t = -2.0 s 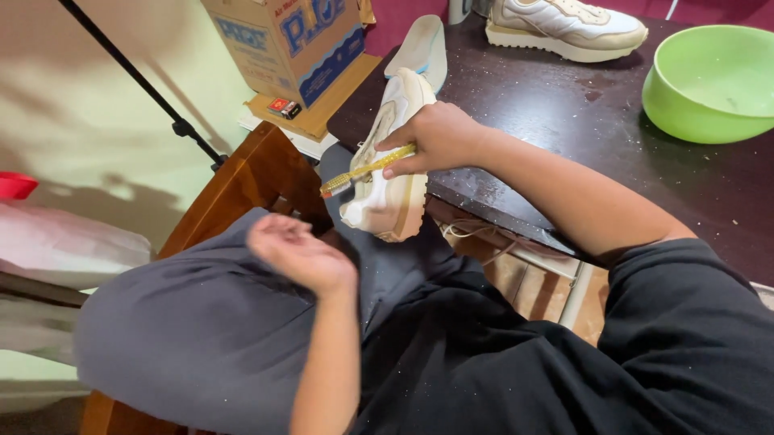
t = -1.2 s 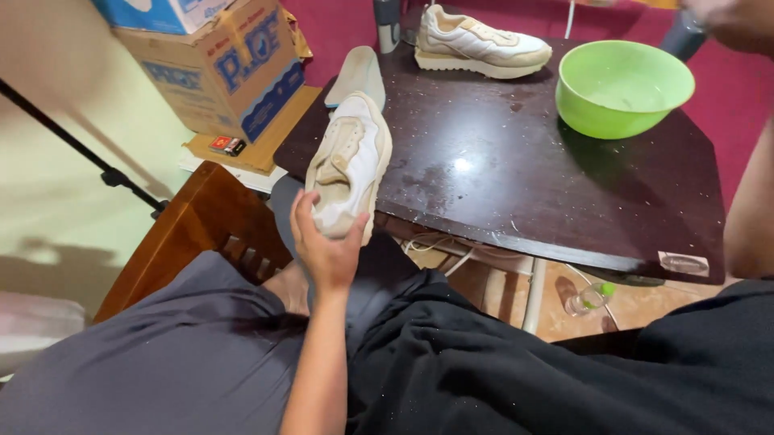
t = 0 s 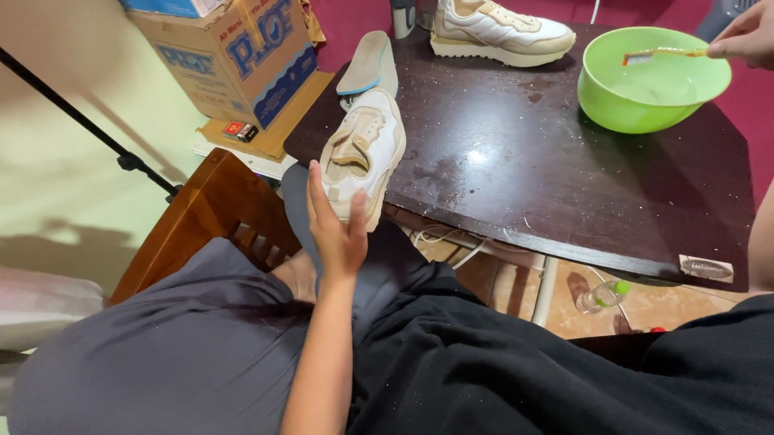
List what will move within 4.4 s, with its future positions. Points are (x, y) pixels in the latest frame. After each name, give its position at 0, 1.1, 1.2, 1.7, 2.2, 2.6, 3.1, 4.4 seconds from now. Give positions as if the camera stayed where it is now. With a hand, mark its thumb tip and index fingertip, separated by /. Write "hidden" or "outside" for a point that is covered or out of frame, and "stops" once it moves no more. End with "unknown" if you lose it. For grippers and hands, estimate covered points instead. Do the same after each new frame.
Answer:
white and beige sneaker: (363, 157) (354, 166) stops
yellow toothbrush: (672, 52) (422, 116) (413, 124) (411, 125) (408, 126) (411, 130) (407, 130) (406, 150)
left hand: (352, 195)/(314, 165) (372, 221)/(308, 202) (376, 220)/(309, 201) (379, 218)/(310, 199) (382, 221)/(313, 199) (383, 221)/(315, 197) (378, 219)/(306, 197) (385, 222)/(313, 195)
right hand: (708, 50)/(711, 53) (448, 127)/(437, 118) (443, 133)/(433, 124) (439, 138)/(427, 132) (440, 140)/(424, 136) (439, 143)/(422, 130) (440, 143)/(424, 135) (438, 163)/(422, 157)

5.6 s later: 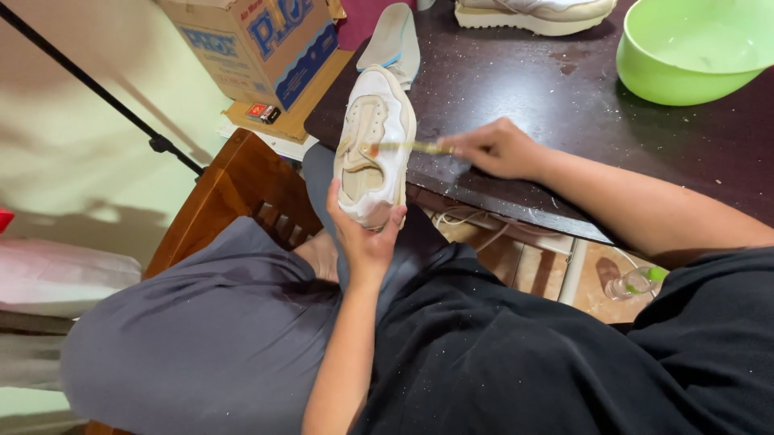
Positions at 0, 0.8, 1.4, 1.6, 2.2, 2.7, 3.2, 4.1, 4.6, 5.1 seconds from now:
yellow toothbrush: (417, 147) (434, 93) (426, 92) (425, 55) (387, 102) (390, 102) (389, 112) (429, 111) (425, 148) (428, 146)
right hand: (453, 144)/(437, 139) (461, 121)/(447, 115) (462, 105)/(447, 94) (448, 76)/(431, 77) (430, 82)/(430, 104) (435, 78)/(420, 89) (424, 95)/(422, 98) (465, 122)/(457, 115) (460, 145)/(448, 138) (458, 143)/(447, 137)

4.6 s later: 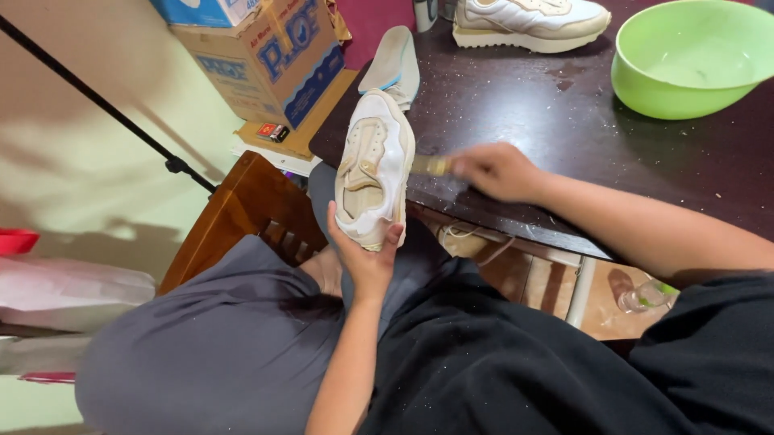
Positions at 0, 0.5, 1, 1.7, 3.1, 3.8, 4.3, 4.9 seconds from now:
yellow toothbrush: (424, 164) (427, 162) (423, 159) (429, 152) (413, 173) (413, 180) (410, 174) (423, 136)
left hand: (404, 223)/(328, 202) (406, 219)/(327, 197) (405, 217)/(325, 196) (406, 217)/(329, 195) (406, 221)/(340, 209) (380, 218)/(341, 218) (375, 218)/(340, 219) (366, 217)/(335, 217)
right hand: (458, 160)/(447, 154) (456, 159)/(445, 153) (452, 159)/(441, 155) (463, 160)/(454, 164) (451, 169)/(449, 174) (451, 173)/(452, 179) (449, 172)/(456, 177) (457, 157)/(451, 155)

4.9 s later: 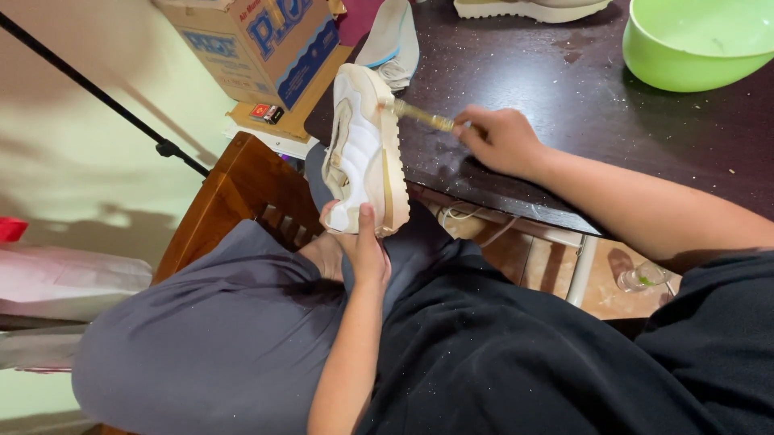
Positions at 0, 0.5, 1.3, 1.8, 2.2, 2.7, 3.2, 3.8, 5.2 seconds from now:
yellow toothbrush: (423, 116) (412, 118) (408, 124) (403, 137) (401, 162) (412, 145) (405, 132) (402, 158) (397, 165)
right hand: (458, 138)/(452, 136) (448, 143)/(446, 139) (445, 154)/(442, 158) (446, 146)/(456, 154) (444, 155)/(459, 164) (447, 148)/(460, 160) (446, 149)/(463, 159) (441, 162)/(464, 171) (436, 166)/(455, 175)

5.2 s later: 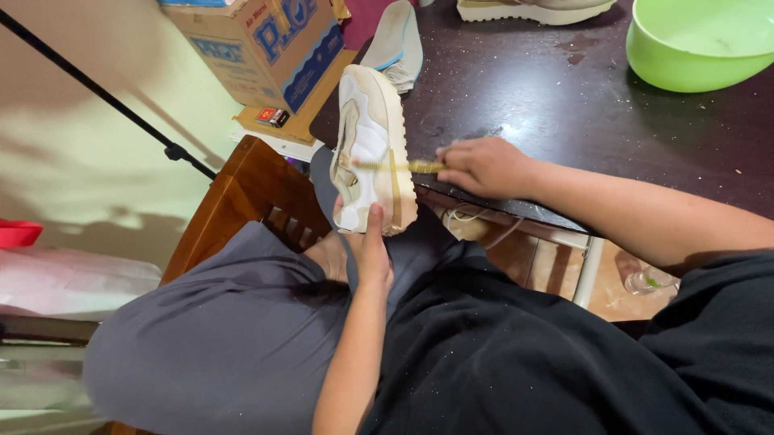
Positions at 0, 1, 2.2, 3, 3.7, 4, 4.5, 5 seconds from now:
yellow toothbrush: (402, 166) (410, 135) (416, 148) (415, 128) (412, 131) (410, 137) (410, 134) (405, 141)
left hand: (380, 198)/(342, 191) (383, 198)/(343, 191) (381, 197)/(342, 191) (376, 200)/(340, 194) (366, 200)/(342, 195) (363, 200)/(344, 194) (372, 198)/(340, 193) (389, 201)/(343, 191)
right hand: (440, 166)/(460, 175) (446, 153)/(472, 158) (453, 159)/(424, 142) (453, 155)/(425, 135) (451, 152)/(426, 138) (449, 157)/(423, 145) (452, 154)/(423, 140) (453, 150)/(423, 140)

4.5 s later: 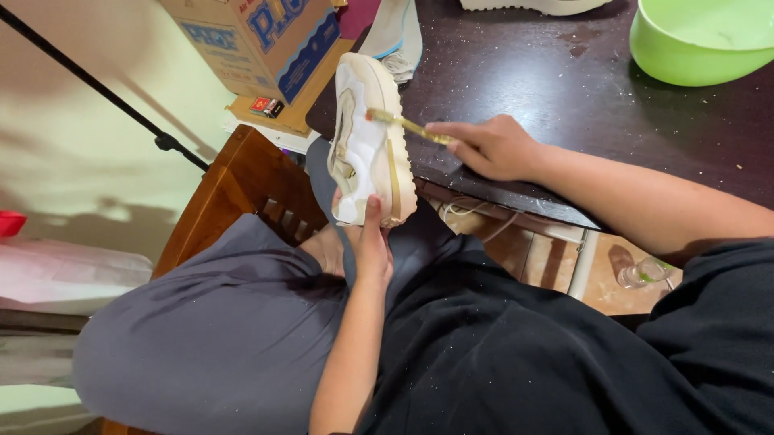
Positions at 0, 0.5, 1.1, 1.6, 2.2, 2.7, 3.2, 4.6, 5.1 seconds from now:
yellow toothbrush: (411, 126) (406, 133) (409, 132) (407, 150) (410, 178) (417, 152) (411, 125) (396, 177) (409, 181)
left hand: (371, 191)/(338, 186) (389, 194)/(341, 184) (371, 192)/(337, 185) (394, 195)/(341, 183) (396, 194)/(341, 183) (398, 194)/(342, 182) (416, 204)/(345, 180) (402, 197)/(338, 184) (416, 204)/(341, 182)
right hand: (454, 147)/(424, 132) (454, 143)/(425, 132) (452, 145)/(422, 140) (449, 151)/(422, 149) (454, 157)/(423, 159) (453, 152)/(426, 156) (456, 135)/(426, 133) (450, 158)/(419, 159) (442, 161)/(418, 165)

